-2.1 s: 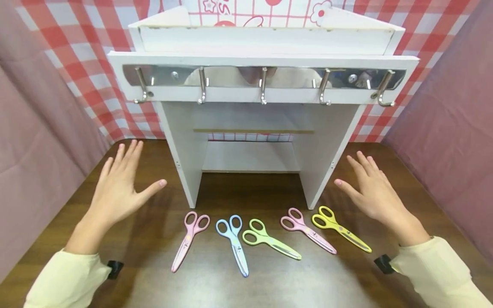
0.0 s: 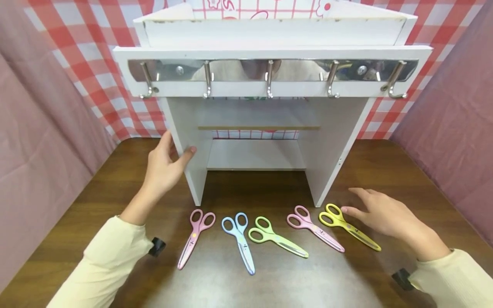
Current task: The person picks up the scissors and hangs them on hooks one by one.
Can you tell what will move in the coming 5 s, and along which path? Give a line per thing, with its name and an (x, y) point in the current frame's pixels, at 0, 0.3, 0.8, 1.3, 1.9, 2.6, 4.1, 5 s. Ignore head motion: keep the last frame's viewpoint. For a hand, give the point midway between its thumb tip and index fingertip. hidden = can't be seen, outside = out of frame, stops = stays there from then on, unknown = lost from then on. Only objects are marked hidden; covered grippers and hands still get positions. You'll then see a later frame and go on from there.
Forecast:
right hand: (347, 198) (344, 204) (344, 205) (344, 210) (345, 217) (346, 226) (353, 232) (354, 240)

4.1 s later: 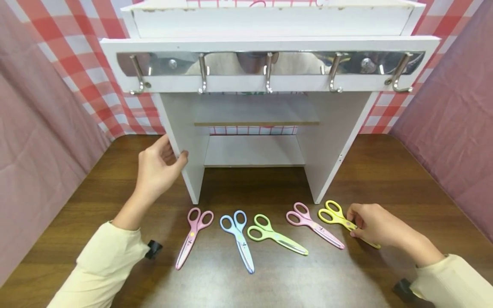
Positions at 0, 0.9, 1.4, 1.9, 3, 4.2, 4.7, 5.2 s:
yellow scissors: (347, 223) (348, 229) (350, 227) (347, 225) (345, 219) (340, 203) (339, 195) (342, 189)
right hand: (353, 228) (354, 237) (357, 237) (356, 236) (352, 228) (349, 214) (348, 206) (351, 201)

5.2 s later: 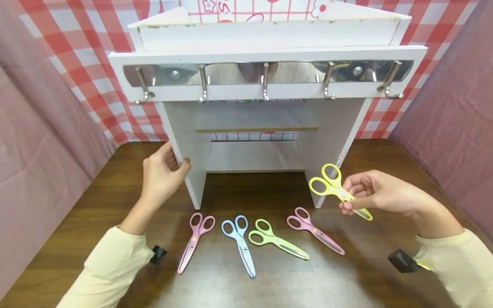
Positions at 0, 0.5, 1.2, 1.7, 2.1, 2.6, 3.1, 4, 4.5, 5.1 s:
yellow scissors: (340, 192) (339, 190) (343, 176) (346, 170) (349, 166) (356, 162) (366, 152) (374, 143) (380, 139) (384, 134)
right hand: (349, 204) (348, 201) (351, 190) (354, 183) (358, 180) (364, 176) (373, 168) (381, 158) (383, 153) (387, 149)

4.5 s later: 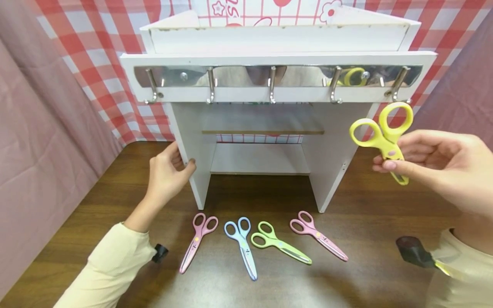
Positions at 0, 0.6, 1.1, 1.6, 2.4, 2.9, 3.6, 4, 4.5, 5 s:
yellow scissors: (387, 144) (391, 140) (392, 136) (388, 137) (383, 135) (379, 134) stops
right hand: (390, 158) (394, 155) (393, 152) (390, 152) (386, 149) (374, 151) (355, 182) (347, 197) (337, 211) (332, 221)

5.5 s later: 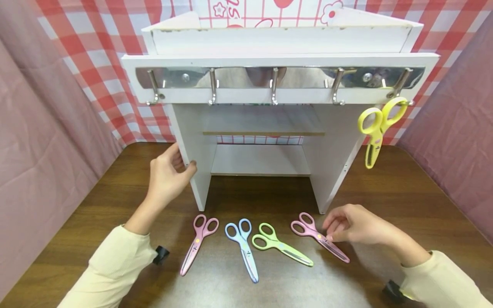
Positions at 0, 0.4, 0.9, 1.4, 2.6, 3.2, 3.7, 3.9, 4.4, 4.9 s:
pink scissors: (317, 236) (317, 236) (317, 236) (318, 236) (317, 235) (318, 234) (318, 235) (319, 234) (318, 228) (318, 226)

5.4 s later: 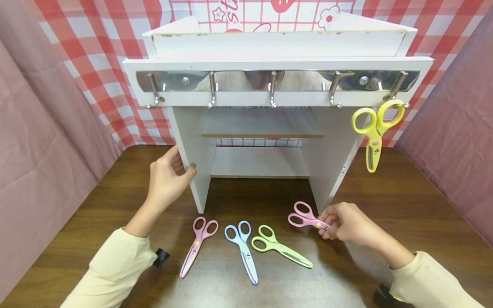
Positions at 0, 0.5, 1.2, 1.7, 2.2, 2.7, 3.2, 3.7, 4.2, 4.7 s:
pink scissors: (317, 223) (317, 217) (314, 207) (312, 201) (312, 196) (314, 187) (315, 184) (314, 182) (315, 175) (316, 171)
right hand: (327, 231) (326, 224) (321, 214) (320, 209) (320, 205) (320, 196) (319, 192) (318, 190) (318, 185) (318, 182)

